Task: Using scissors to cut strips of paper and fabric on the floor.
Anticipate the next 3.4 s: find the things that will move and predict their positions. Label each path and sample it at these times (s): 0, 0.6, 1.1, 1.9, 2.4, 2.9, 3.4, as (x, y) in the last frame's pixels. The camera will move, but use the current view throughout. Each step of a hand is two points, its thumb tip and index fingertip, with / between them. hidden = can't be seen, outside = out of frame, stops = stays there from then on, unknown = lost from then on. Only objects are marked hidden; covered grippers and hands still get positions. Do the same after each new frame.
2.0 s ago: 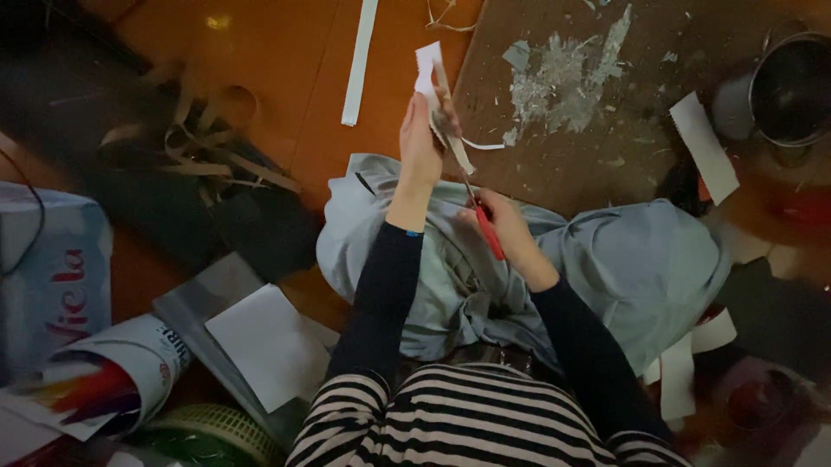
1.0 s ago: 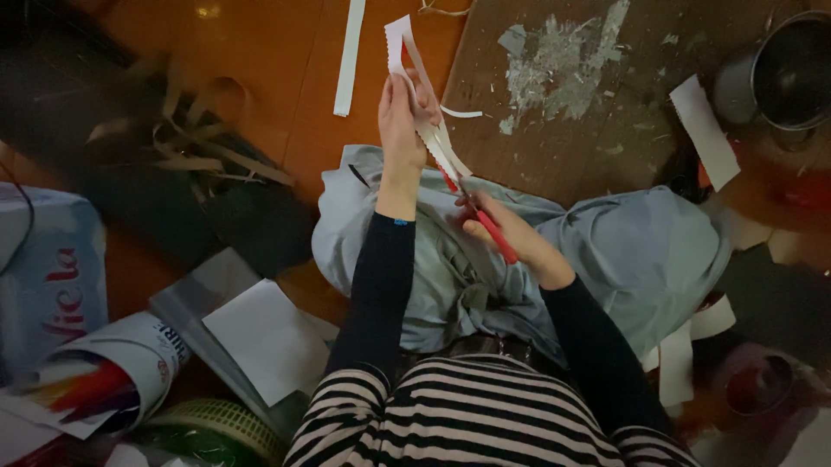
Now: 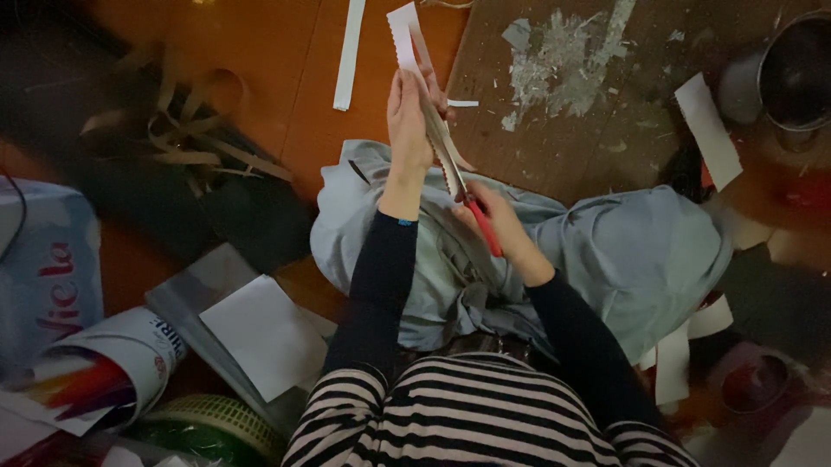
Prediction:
red-handled scissors: (466, 197) (469, 198) (469, 190) (476, 181) (476, 182) (479, 189) (561, 208)
white and red zigzag-edged paper strip: (418, 80) (419, 77) (437, 84) (458, 93) (459, 96) (457, 106) (460, 123)
left hand: (407, 70)/(425, 71) (407, 72)/(423, 70) (414, 76)/(441, 74) (439, 88)/(440, 86) (436, 84)/(440, 85) (442, 89)/(444, 91) (458, 103)/(457, 100)
right hand: (455, 213)/(459, 197) (455, 211)/(462, 201) (454, 203)/(464, 190) (459, 193)/(472, 177) (459, 194)/(470, 179) (460, 194)/(475, 191) (534, 205)/(543, 186)

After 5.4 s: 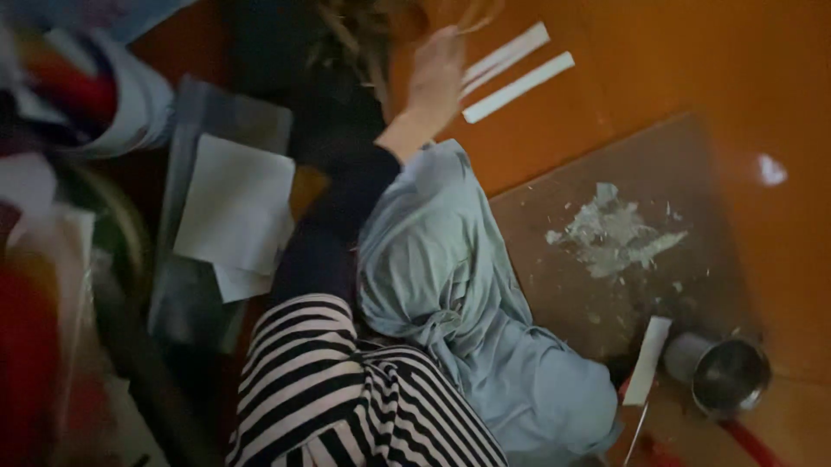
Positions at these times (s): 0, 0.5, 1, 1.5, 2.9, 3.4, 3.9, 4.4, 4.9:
stack of plastic-wrapped coloured paper packs: (58, 298) (58, 298) hidden hidden (46, 303) (22, 280) outside (58, 285) (61, 251)
left hand: (453, 79)/(457, 42) (306, 75)/(299, 62) (144, 135)/(135, 132) (117, 163)/(66, 122) (147, 203)/(91, 191) (56, 225)/(15, 199) (81, 242)/outside outside (27, 206)/outside

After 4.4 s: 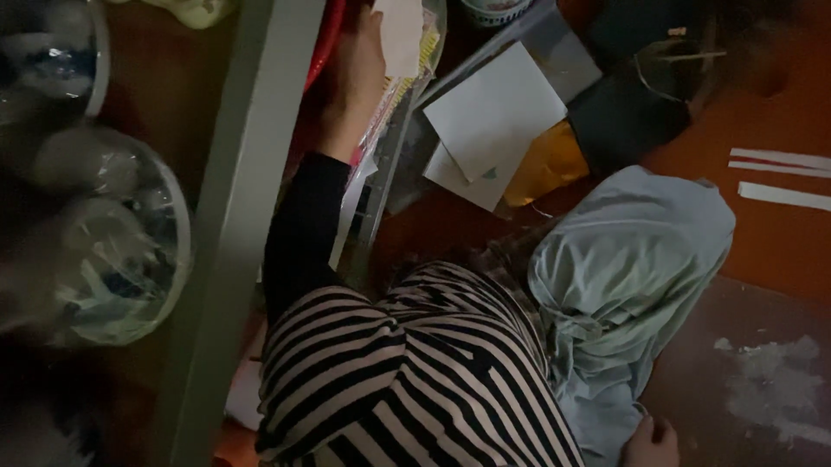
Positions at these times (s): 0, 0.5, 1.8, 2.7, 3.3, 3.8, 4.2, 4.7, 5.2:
folded cream sheet with yellow inside: hidden hidden hidden (446, 12) (443, 9) (763, 103) (779, 332) (751, 321) (713, 402)
stack of plastic-wrapped coloured paper packs: (396, 78) (423, 56) (395, 53) (363, 94) (374, 81) (371, 75) (388, 52) (357, 50) (465, 187)
left hand: (379, 17)/(377, 11) (420, 16)/outside outside (437, 121)/(444, 79) (452, 115)/(468, 90) (440, 106)/(439, 79) (433, 80)/(436, 68) (428, 105)/(419, 108) outside
right hand: (651, 417)/(667, 428) (651, 421)/(665, 434) (645, 433)/(657, 442) (625, 257)/(632, 240) (493, 73)/(503, 79) (830, 204)/outside outside (714, 390)/(696, 392) outside

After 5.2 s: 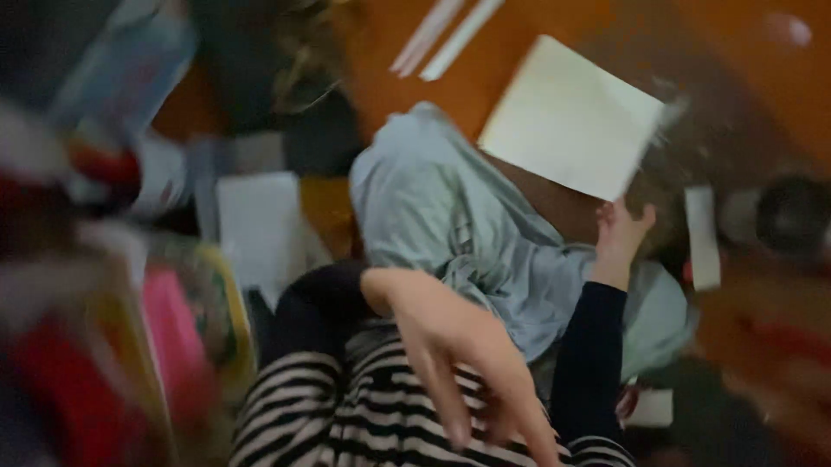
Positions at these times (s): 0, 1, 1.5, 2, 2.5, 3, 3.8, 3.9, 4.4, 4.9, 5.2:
folded cream sheet with yellow inside: (571, 117) (528, 136) (543, 135) (564, 156) (564, 156) (567, 145) (550, 150) (552, 148) (574, 137) (578, 147) (580, 145)
black-handled pinking shears: hidden hidden hidden hidden hidden hidden (506, 302) (506, 297) (489, 226) (506, 194) (508, 191)
wide white paper rectangle: (702, 237) (702, 237) (702, 237) (702, 237) (718, 255) (713, 279) stops
left hand: (461, 419)/(539, 429) (467, 72)/(438, 57) (494, 64)/(495, 51) (485, 84)/(482, 65) (475, 129)/(470, 125) (488, 118)/(484, 107) (502, 100)/(498, 103) (496, 124)/(495, 117) (492, 147)/(498, 124) (490, 157)/(502, 125) (492, 158)/(504, 123)
right hand: (621, 198)/(648, 202) (686, 424)/(687, 420) (678, 374)/(685, 369) (658, 285)/(656, 284) (678, 290)/(689, 291) (692, 456)/(692, 441) (480, 334)/(491, 309) (479, 325)/(492, 303) (485, 236)/(466, 240) (491, 201)/(473, 205) (492, 199)/(477, 199)

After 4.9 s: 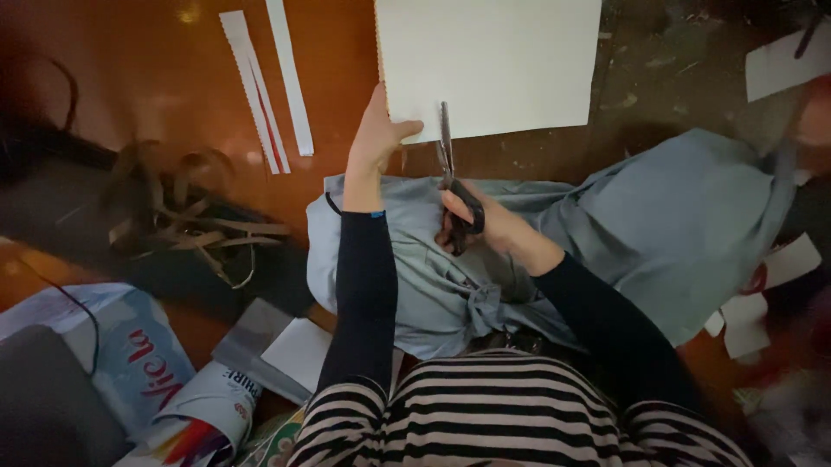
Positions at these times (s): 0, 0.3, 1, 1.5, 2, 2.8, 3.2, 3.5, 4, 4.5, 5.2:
folded cream sheet with yellow inside: (488, 52) (488, 51) (485, 53) (472, 64) (468, 65) (476, 65) (480, 65) (480, 59) (470, 45) (475, 45) (474, 54)
black-handled pinking shears: (451, 182) (451, 179) (445, 162) (438, 152) (435, 124) (439, 73) (440, 72) (478, 122) (553, 127) stops
left hand: (421, 127)/(406, 81) (422, 128)/(405, 79) (423, 129)/(400, 64) (408, 95)/(374, 36) (407, 96)/(379, 35) (413, 99)/(391, 39) (415, 99)/(393, 40) (417, 82)/(400, 40) (429, 61)/(402, 24) (425, 63)/(411, 30) (417, 49)/(402, 27)
right hand: (446, 194)/(439, 198) (445, 192)/(438, 190) (431, 182)/(430, 178) (425, 172)/(427, 173) (419, 139)/(423, 147) (419, 83)/(424, 83) (421, 83)/(425, 83) (471, 140)/(468, 130) (467, 130)/(472, 111) (488, 82)/(487, 89) (461, 102)/(464, 111)

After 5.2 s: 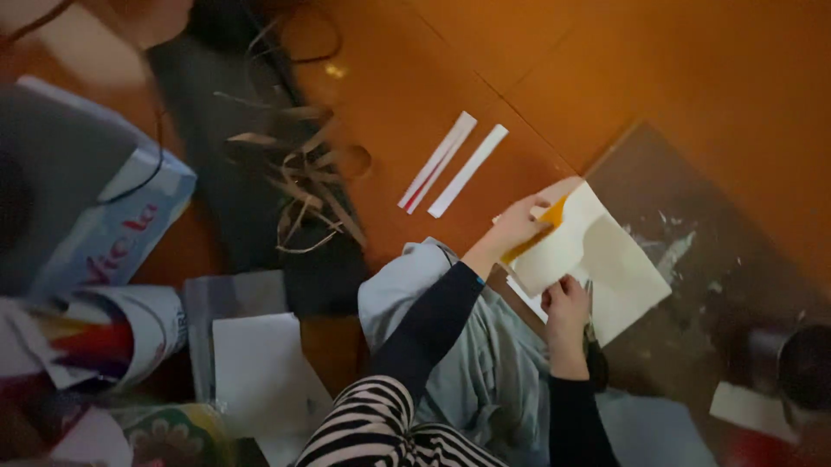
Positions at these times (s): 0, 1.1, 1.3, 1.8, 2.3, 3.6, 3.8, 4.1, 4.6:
folded cream sheet with yellow inside: (587, 259) (582, 272) (582, 270) (577, 263) (580, 276) (560, 252) stops
black-handled pinking shears: (591, 337) (591, 337) (591, 337) (587, 327) (589, 337) (595, 243) (594, 240) (595, 238) (591, 231)
left hand: (550, 224)/(548, 203) (566, 213)/(567, 213) (568, 214)/(569, 215) (564, 218)/(558, 216) (547, 224)/(549, 194) (538, 209)/(544, 194) (538, 209)/(543, 196) (539, 207)/(540, 191) (538, 217)/(538, 206)
right hand: (551, 275)/(548, 282) (519, 291)/(521, 302) (519, 290)/(522, 302) (571, 327)/(586, 330) (589, 365)/(607, 340) (596, 277)/(592, 251) (597, 274)/(592, 248) (598, 275)/(594, 244) (593, 266)/(591, 237)

